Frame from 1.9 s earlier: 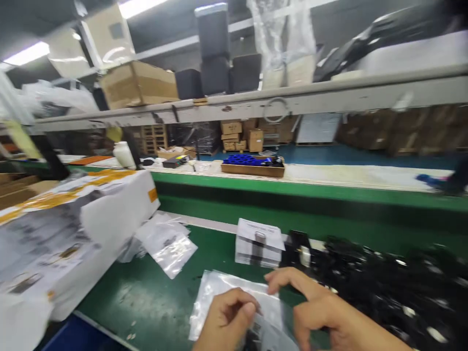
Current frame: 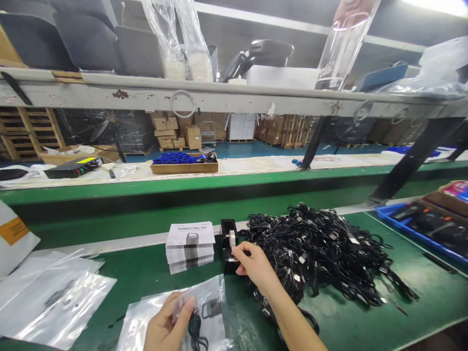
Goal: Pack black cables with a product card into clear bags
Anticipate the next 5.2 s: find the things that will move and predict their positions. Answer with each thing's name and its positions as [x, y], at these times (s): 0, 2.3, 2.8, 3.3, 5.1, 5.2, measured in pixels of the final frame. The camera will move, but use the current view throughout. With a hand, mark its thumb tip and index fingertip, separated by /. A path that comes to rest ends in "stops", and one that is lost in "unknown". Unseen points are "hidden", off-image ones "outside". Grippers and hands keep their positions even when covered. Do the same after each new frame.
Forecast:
coiled black cable: [280, 330] [280, 330] hidden hidden [267, 309] [250, 322]
white product card: [191, 235] [164, 339] [255, 311] [250, 321] hidden [171, 326]
right hand: [234, 246]/[236, 258] [195, 348]/[193, 326] [275, 310]/[276, 316] [271, 320]/[270, 325] [276, 323]/[266, 313] [258, 327]/[245, 312]

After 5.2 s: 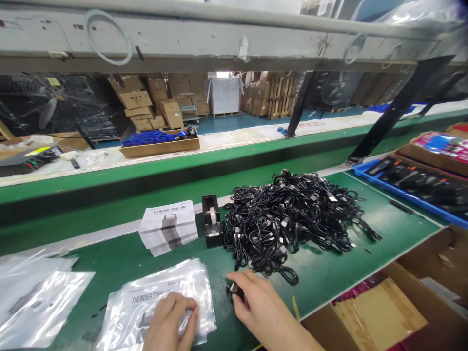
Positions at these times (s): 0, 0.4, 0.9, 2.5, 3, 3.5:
coiled black cable: [233, 289] [211, 291] [168, 321] [101, 318] [154, 299] [183, 324]
white product card: [157, 305] [154, 304] hidden [115, 302] [156, 288] [186, 298]
clear plastic bag: [161, 306] [157, 308] hidden [108, 293] [156, 283] [182, 292]
right hand: [241, 292]/[228, 280] [219, 281]/[224, 277] [190, 302]/[187, 322] outside/[168, 287] [199, 293]/[200, 251] [194, 267]/[194, 262]

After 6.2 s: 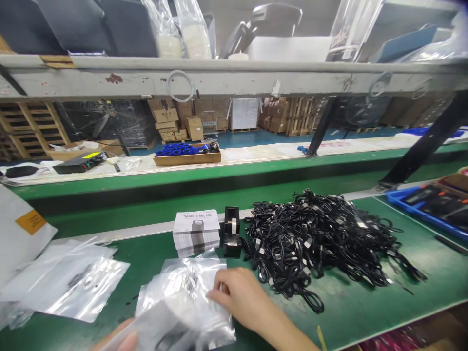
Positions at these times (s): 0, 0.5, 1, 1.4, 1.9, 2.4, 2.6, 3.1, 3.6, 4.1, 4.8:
white product card: [196, 220] [194, 222] [186, 239] [214, 322] [242, 277] [246, 312] [251, 318] [252, 293] [246, 314] [244, 321] [228, 310]
clear plastic bag: [192, 292] [191, 302] [191, 302] [191, 302] [195, 301] [195, 295] [199, 294] [202, 298] [199, 299] [201, 295] hidden
right hand: [208, 295]/[214, 293] [209, 234]/[208, 227] [206, 240]/[202, 244] [226, 317]/[221, 308] [256, 277]/[253, 289] [266, 308]/[273, 322] [271, 316]/[280, 333] [268, 299]/[266, 310] [258, 321]/[260, 335] [257, 326]/outside [244, 323]/[243, 344]

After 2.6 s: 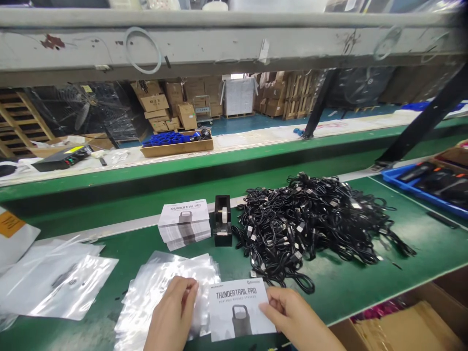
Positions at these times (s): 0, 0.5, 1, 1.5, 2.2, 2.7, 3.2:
white product card: [240, 308] [240, 284] [234, 305] [230, 313] [211, 306] [184, 299] [163, 294]
left hand: [199, 286]/[199, 293] [198, 287]/[201, 303] [202, 296]/[204, 302] [202, 300]/[202, 305] unknown
right hand: [262, 303]/[270, 318] [258, 288]/[257, 297] [247, 310]/[250, 322] [246, 315]/[252, 340] [230, 316]/[230, 335] [232, 287]/[236, 263] [230, 268]/[228, 265]

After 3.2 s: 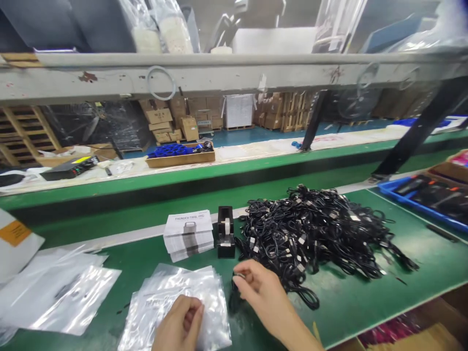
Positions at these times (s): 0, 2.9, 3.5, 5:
coiled black cable: [236, 292] [194, 320] [202, 315] [197, 320]
white product card: [167, 308] [197, 310] [205, 301] [201, 298]
clear plastic bag: [175, 312] [189, 303] [202, 292] [198, 302]
left hand: [202, 308]/[202, 314] [176, 291]/[168, 280] [186, 287]/[189, 285] [188, 289]/[188, 283]
right hand: [234, 281]/[232, 277] [222, 265]/[212, 283] [219, 273]/[213, 280] [219, 253]/[218, 261]

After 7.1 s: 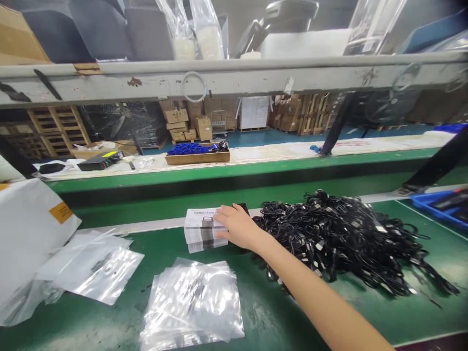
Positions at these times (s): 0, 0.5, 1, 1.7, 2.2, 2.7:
white product card: [204, 218] [205, 219] [206, 218] [264, 301] [268, 299] [258, 303]
right hand: [219, 236]/[214, 224] [219, 229]/[216, 222] [220, 224]/[217, 222] [277, 299]/[277, 306] [282, 298]/[288, 312] [268, 305]/[267, 309]

